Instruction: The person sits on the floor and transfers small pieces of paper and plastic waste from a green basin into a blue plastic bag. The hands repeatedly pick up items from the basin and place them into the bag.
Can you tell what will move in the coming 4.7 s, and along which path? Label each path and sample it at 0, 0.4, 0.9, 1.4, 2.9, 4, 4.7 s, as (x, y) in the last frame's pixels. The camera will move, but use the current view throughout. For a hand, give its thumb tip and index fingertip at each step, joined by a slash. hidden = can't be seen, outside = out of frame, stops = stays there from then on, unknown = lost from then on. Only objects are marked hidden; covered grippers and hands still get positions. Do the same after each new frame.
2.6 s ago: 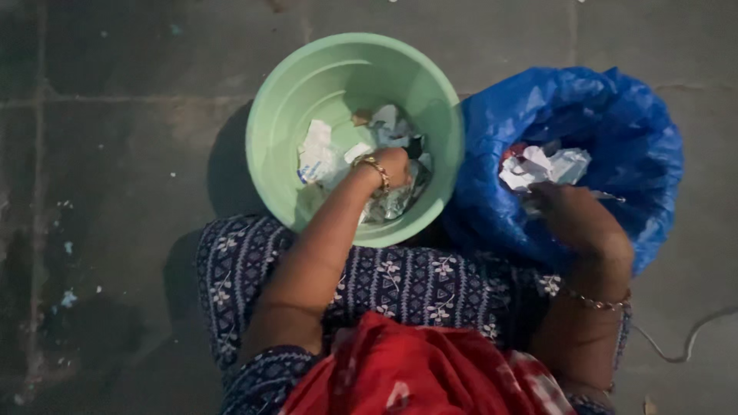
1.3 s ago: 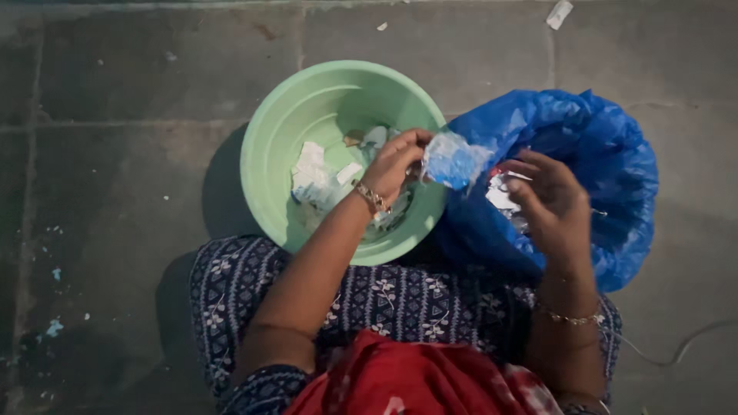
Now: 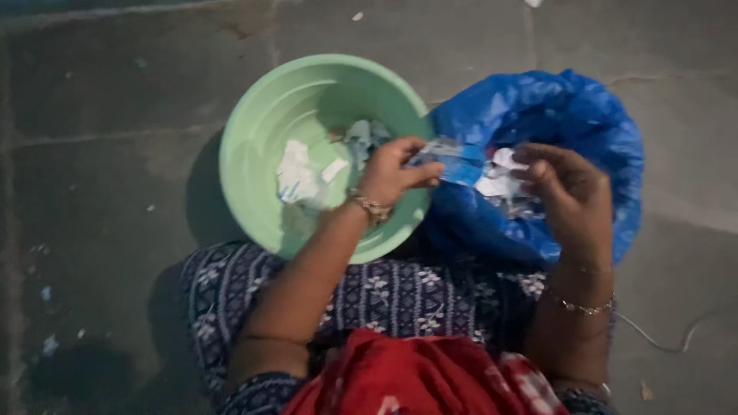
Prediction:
blue and clear plastic wrapper: (452, 161) (511, 136) (505, 175) stops
tiny white paper scrap: hidden hidden (412, 180) (504, 152) (504, 152) hidden hidden
crumpled clear plastic scrap: hidden hidden hidden hidden (547, 157) (531, 148) (531, 148)
beige paper scrap: hidden hidden hidden hidden hidden (445, 175) (507, 160)
left hand: (439, 169)/(438, 155) (421, 146)/(422, 140) (374, 112)/(442, 127) (408, 167)/(396, 170) (389, 170)/(386, 155) (444, 188)/(448, 162) (368, 137)/(360, 113)
right hand: (533, 165)/(527, 152) (547, 153)/(559, 141) (485, 176)/(486, 169) (547, 155)/(548, 142) (585, 151)/(589, 125) (450, 187)/(462, 177) (560, 161)/(548, 142)

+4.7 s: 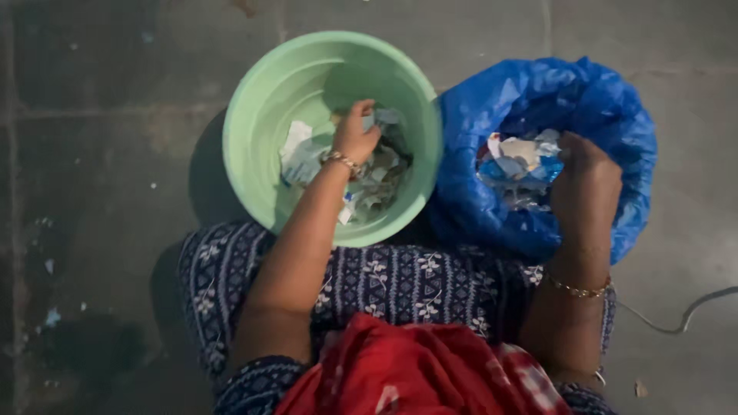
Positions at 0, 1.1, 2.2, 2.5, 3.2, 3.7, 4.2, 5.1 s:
small white paper square: hidden (415, 129) (526, 138) stops
translucent white plastic piece: hidden hidden hidden (378, 145) (449, 171) (556, 163) (538, 170) hidden
white wrapper with blue lettering: (297, 153) (297, 153) (361, 137) (375, 133) (414, 163) (386, 125) (403, 153) (419, 171)
left hand: (377, 124)/(370, 99) (411, 137)/(409, 112) (340, 161)/(326, 126) (374, 148)/(358, 135) (421, 178)/(419, 161) (379, 125)/(380, 120) (393, 152)/(399, 144) (414, 160)/(419, 151)
right hand: (575, 159)/(564, 138) (508, 153)/(507, 142) (509, 141)/(524, 125) (507, 140)/(517, 125) (481, 157)/(479, 155) (597, 143)/(611, 128) (560, 140)/(563, 129) (564, 144)/(567, 131)

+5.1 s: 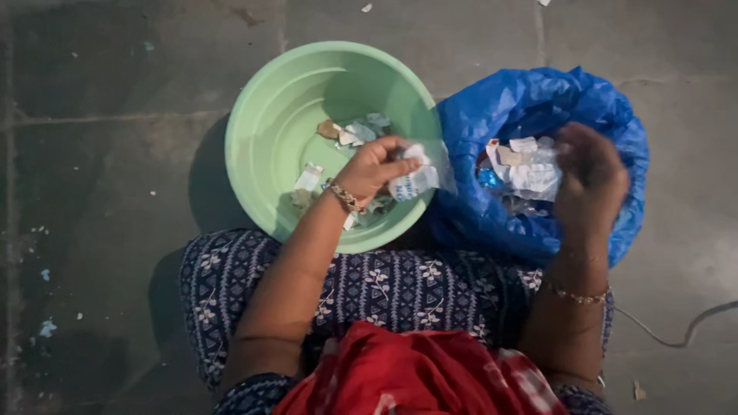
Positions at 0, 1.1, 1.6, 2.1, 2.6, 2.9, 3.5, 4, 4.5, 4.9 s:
white wrapper with blue lettering: (419, 176) (544, 165) (530, 163) (530, 163) (530, 163) hidden hidden hidden hidden hidden
white paper piece: (415, 153) (411, 147) (436, 170) (546, 133) (548, 145) (548, 145) (548, 145) (548, 145) hidden hidden
clear printed wrapper: hidden hidden hidden hidden (383, 166) (397, 163) (507, 147) (500, 171) stops
thin whitish plastic scrap: hidden hidden hidden hidden hidden hidden hidden hidden (487, 127) (497, 159)
left hand: (413, 165)/(418, 156) (405, 151)/(409, 139) (432, 178)/(434, 139) (390, 152)/(395, 138) (381, 190)/(384, 182) (404, 152)/(399, 136) (415, 150)/(417, 129) (411, 163)/(410, 155) (478, 149)/(479, 113) (492, 173)/(497, 153)
right hand: (561, 148)/(564, 136) (584, 161)/(597, 154) (496, 178)/(509, 163) (558, 155)/(565, 139) (528, 152)/(533, 141) (501, 162)/(505, 153) (532, 149)/(549, 140) (547, 154)/(563, 139) (543, 144)/(543, 137) (498, 166)/(497, 159)

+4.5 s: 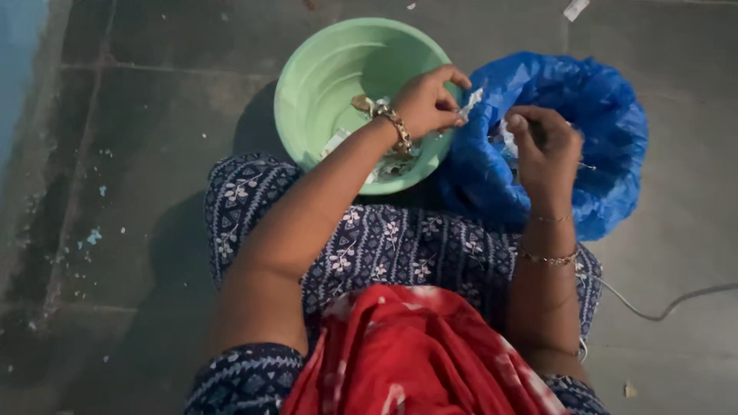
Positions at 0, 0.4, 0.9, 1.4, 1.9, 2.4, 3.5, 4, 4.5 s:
thin whitish plastic scrap: (470, 104) (475, 131) (457, 115) (503, 149) hidden hidden hidden hidden hidden
silver foil wrapper: hidden hidden hidden hidden (382, 137) (410, 141) (481, 115) stops
small red wrapper scrap: hidden hidden hidden hidden hidden hidden hidden (398, 120) (443, 145)
left hand: (461, 123)/(465, 91) (470, 142)/(477, 127) (389, 119)/(392, 116) (363, 169)/(359, 152) (405, 127)/(405, 105) (425, 156)/(437, 131) (388, 118)/(380, 96) (393, 121)/(391, 113) (435, 149)/(433, 146)
right hand: (513, 116)/(515, 112) (475, 136)/(476, 132) (518, 107)/(519, 105) (520, 148)/(516, 140) (491, 131)/(494, 123) (456, 138)/(456, 134) (510, 128)/(510, 121) (502, 130)/(506, 121) (447, 142)/(456, 130)

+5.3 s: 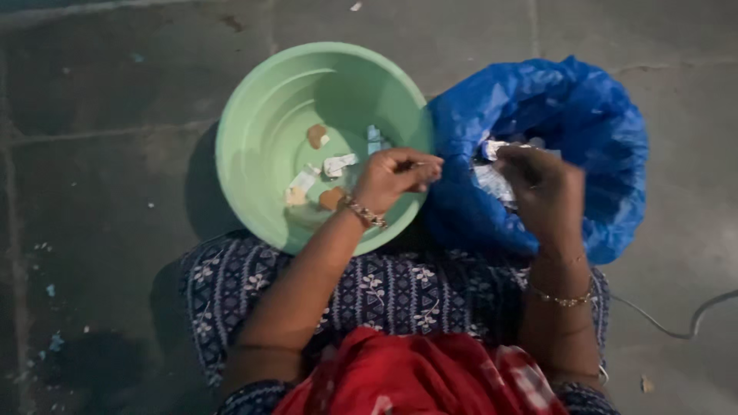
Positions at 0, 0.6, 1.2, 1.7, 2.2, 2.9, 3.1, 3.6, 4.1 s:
small red wrapper scrap: (467, 174) (489, 172) stops
white paper slip: (424, 171) (446, 179) (450, 171) (514, 143) (514, 143) (514, 143) (514, 143) (514, 143) hidden
transparent plastic film: hidden hidden hidden hidden hidden (401, 133) (428, 156) (558, 119) (517, 170)
red and yellow wrapper: hidden hidden hidden hidden hidden (367, 111) (393, 125) (341, 105) (365, 113)
left hand: (430, 168)/(436, 162) (432, 167)/(438, 161) (427, 162)/(433, 158) (388, 190)/(390, 167) (380, 186)/(376, 173) (381, 124)/(376, 109) (407, 145)/(402, 126) (340, 109)/(345, 107) (365, 120)/(366, 117)
right hand: (500, 166)/(505, 153) (466, 174)/(471, 175) (477, 162)/(481, 161) (526, 146)/(528, 134) (521, 144)/(519, 137) (495, 148)/(503, 137) (460, 167)/(474, 151) (615, 148)/(627, 141) (551, 176)/(557, 173)

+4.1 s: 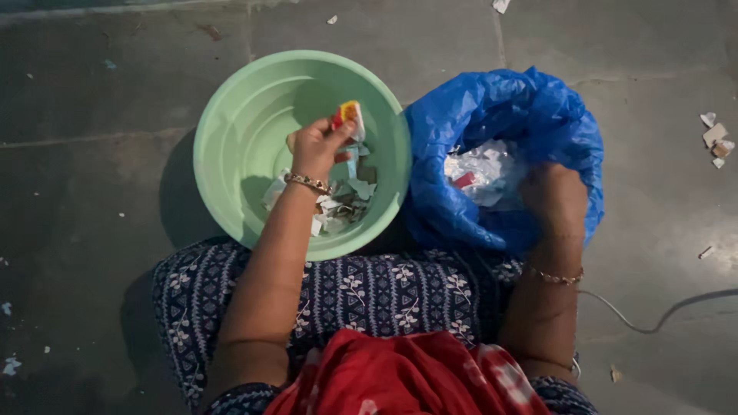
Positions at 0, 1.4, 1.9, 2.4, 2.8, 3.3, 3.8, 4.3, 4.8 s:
transparent plastic film: (496, 173) (472, 186) stops
red and yellow wrapper: (349, 119) (468, 159) stops
small translucent scrap: hidden hidden hidden hidden (396, 144) (429, 164) (503, 144) stops
white and dark blue scrap: hidden hidden hidden hidden hidden hidden hidden (388, 152) (415, 173)
left hand: (349, 126)/(350, 123) (359, 192)/(361, 184) (367, 157)/(372, 152) (362, 182)/(359, 173) (387, 150)/(377, 143) (400, 167)/(399, 161) (351, 200)/(348, 197) (386, 152)/(376, 135) (411, 173)/(406, 151)
right hand: (527, 179)/(533, 176) (519, 154)/(515, 147) (518, 152)/(515, 143) (508, 149)/(509, 142) (463, 161)/(463, 151) (452, 174)/(452, 162) (520, 149)/(519, 137) (471, 161)/(476, 148) (428, 177)/(430, 168)

